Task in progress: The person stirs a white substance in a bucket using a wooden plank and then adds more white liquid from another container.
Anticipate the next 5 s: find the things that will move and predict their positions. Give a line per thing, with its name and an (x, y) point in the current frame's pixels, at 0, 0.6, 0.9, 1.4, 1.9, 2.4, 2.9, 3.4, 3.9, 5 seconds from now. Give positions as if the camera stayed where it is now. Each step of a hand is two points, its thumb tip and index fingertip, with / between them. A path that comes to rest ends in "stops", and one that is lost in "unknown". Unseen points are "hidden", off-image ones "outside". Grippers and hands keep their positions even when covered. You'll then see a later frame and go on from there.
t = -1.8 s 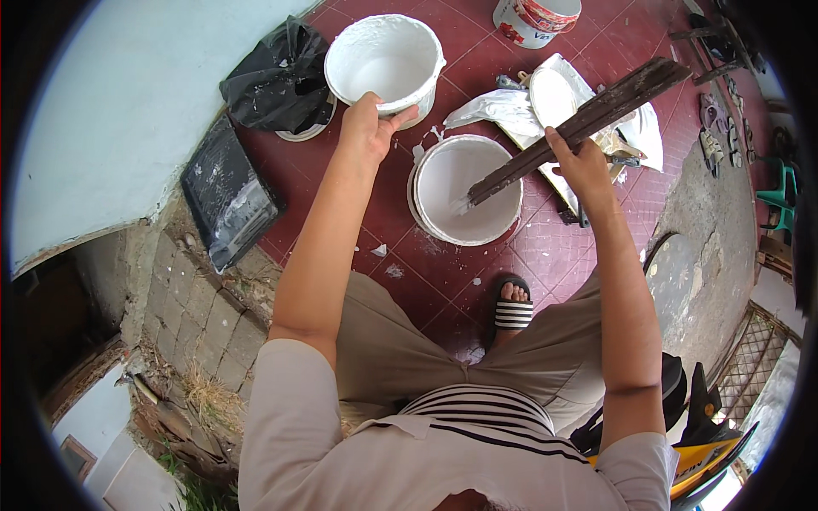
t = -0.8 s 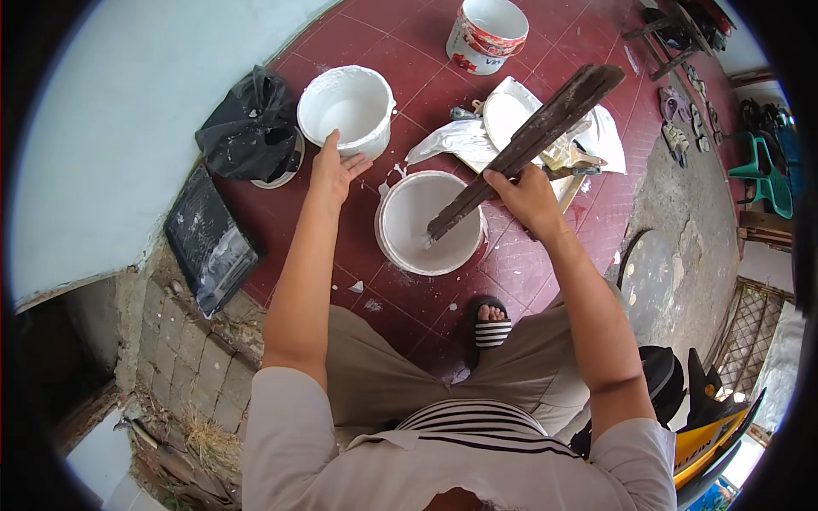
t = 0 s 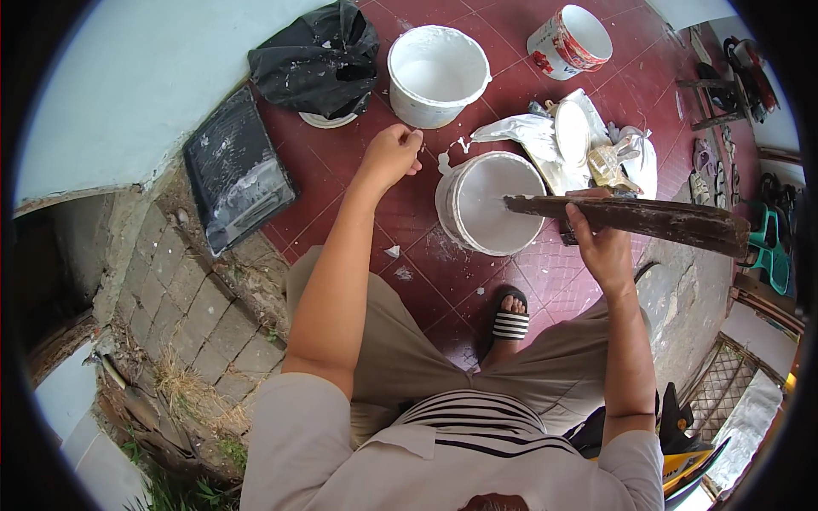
long dark wooden plank: (626, 216) (625, 222) (611, 221) (613, 227) (620, 229) (622, 225) (627, 225) (633, 212) (647, 235) (625, 227)
right hand: (568, 209)/(573, 197) (561, 201)/(566, 192) (550, 217)/(553, 208) (548, 222)/(550, 211) (553, 226)/(556, 217) (555, 221)/(559, 210) (564, 221)/(567, 211) (560, 190)/(566, 182) (591, 218)/(595, 207) (596, 215)/(599, 201)

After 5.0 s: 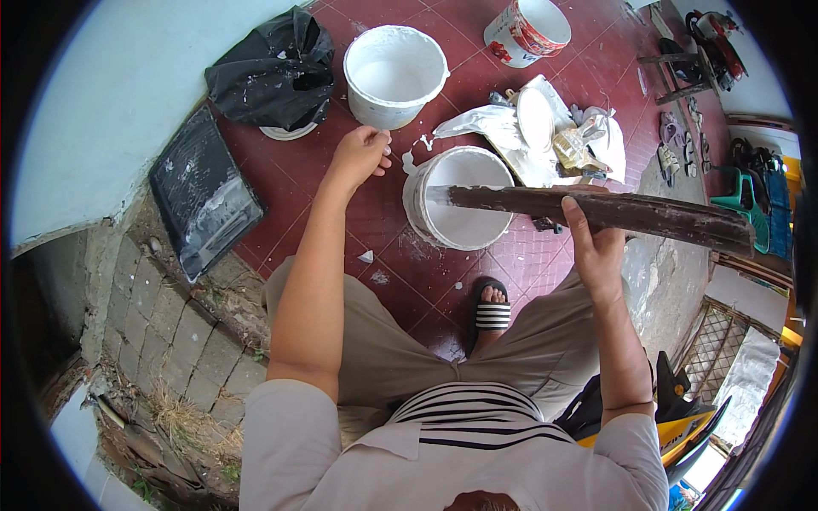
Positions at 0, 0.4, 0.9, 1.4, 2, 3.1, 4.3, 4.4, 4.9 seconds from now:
long dark wooden plank: (598, 208) (613, 224) (597, 215) (617, 181) (355, 45) (279, 216) stops
round white lid: (536, 119) (536, 119) (536, 119) (536, 119) (536, 119) (536, 119) (517, 74) (485, 57) (396, 63)
left hand: (389, 130)/(390, 138) (390, 129)/(391, 137) (390, 127)/(390, 134) (385, 145)/(381, 161) (173, 193)/(206, 219) (214, 160)/(231, 155) (274, 134)/(282, 137) stops
right hand: (567, 200)/(569, 186) (569, 201)/(573, 186) (565, 201)/(568, 185) (675, 164)/(670, 157) (321, 47)/(323, 33) (286, 199)/(268, 190) (525, 102)/(530, 100) (500, 99)/(500, 94) (407, 108)/(398, 104)

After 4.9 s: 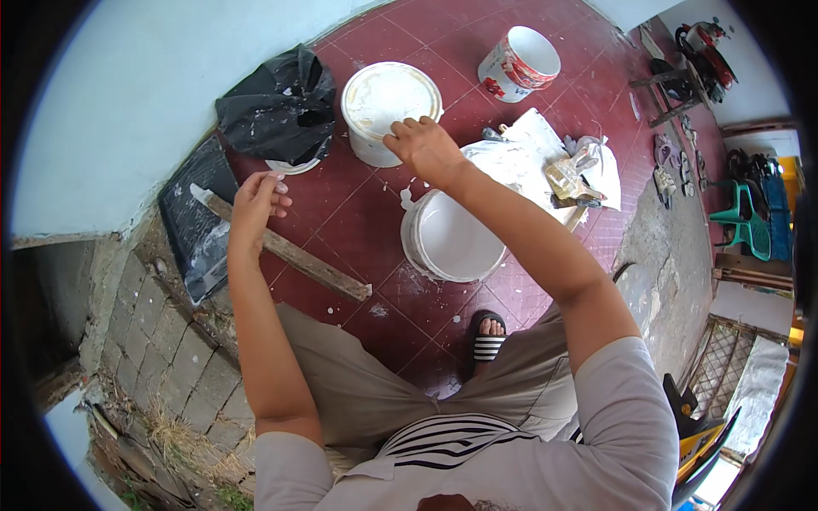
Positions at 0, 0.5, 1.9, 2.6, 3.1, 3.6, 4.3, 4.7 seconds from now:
wooden-handled paintbrush: (574, 165) (574, 165) (574, 164) (457, 219) (459, 225) (448, 231) (463, 216) (462, 214)
left hand: (275, 171)/(283, 174) (265, 175)/(273, 178) (379, 165)/(381, 172) (361, 171)/(357, 179) (368, 173)/(360, 178) (379, 173)/(371, 178) stops
right hand: (402, 146)/(394, 142) (521, 117)/(526, 117) (594, 158)/(588, 155) (458, 214)/(466, 208) (462, 223)/(466, 214) (455, 228)/(458, 219) (471, 212)/(474, 205) (470, 216)/(473, 208)

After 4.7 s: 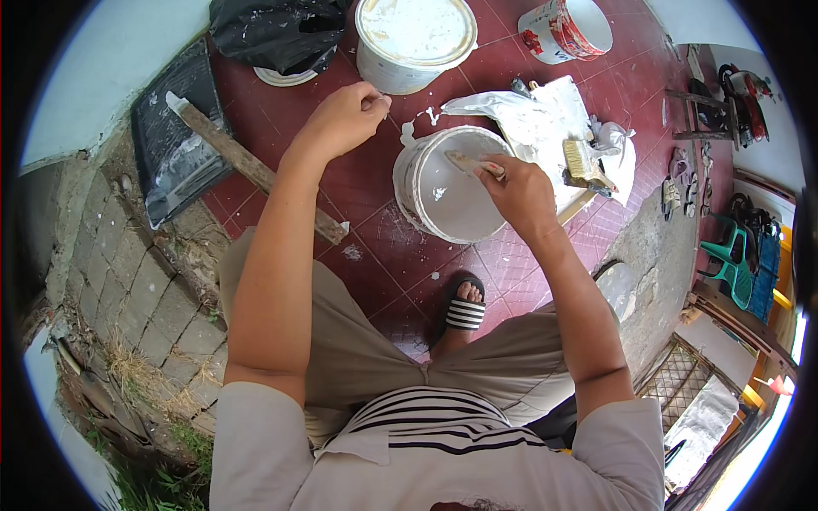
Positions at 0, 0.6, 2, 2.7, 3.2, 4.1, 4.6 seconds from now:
wooden-handled paintbrush: (472, 165) (480, 162) (450, 190) (451, 197) (497, 172) (505, 182) (516, 195)
left hand: (388, 98)/(378, 104) (392, 100)/(380, 103) (417, 140)/(403, 145) (426, 147)/(408, 147) (430, 144)/(404, 150) (465, 167)/(472, 170) (464, 157)/(480, 175)
right hand: (481, 170)/(485, 161) (487, 165)/(494, 157) (455, 185)/(461, 180) (457, 190)/(462, 183) (504, 163)/(509, 157) (487, 178)/(496, 175) (492, 195)/(496, 191)

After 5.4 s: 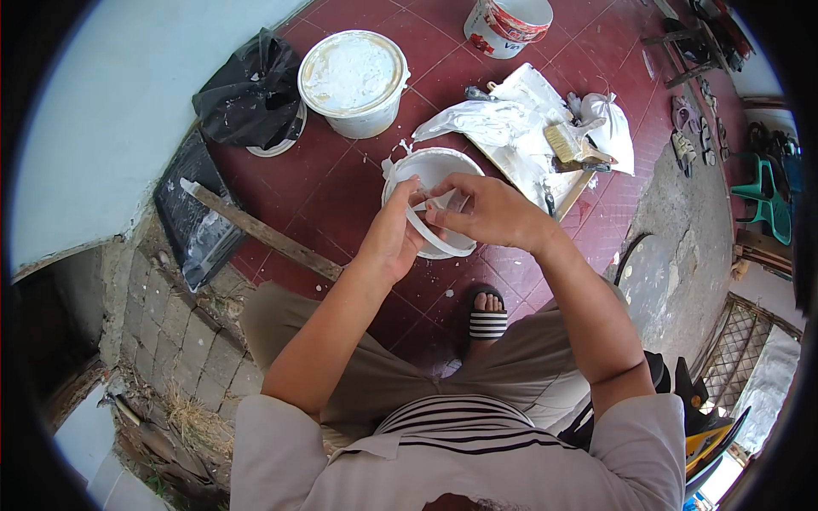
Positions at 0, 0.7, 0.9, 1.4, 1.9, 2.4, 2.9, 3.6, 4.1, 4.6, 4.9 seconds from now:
wooden-handled paintbrush: (435, 204) (460, 185) (472, 184) (535, 166) (572, 165) (555, 163) (555, 163) (555, 163) hidden hidden hidden
left hand: (412, 176)/(432, 185) (417, 189)/(422, 200) (411, 201)/(397, 219) (394, 218)/(367, 233) (392, 219)/(363, 234) (371, 209)/(348, 227) (327, 191)/(309, 217) (522, 127)/(449, 131) (683, 302)/(657, 277) (635, 379)/(614, 350) (595, 440)/(586, 417)
right hand: (436, 211)/(442, 198) (485, 173)/(486, 161) (515, 167)/(510, 166) (587, 175)/(575, 172) (594, 197)/(589, 192) (575, 191)/(569, 192) (587, 307)/(577, 312) outside/(571, 508) outside outside outside

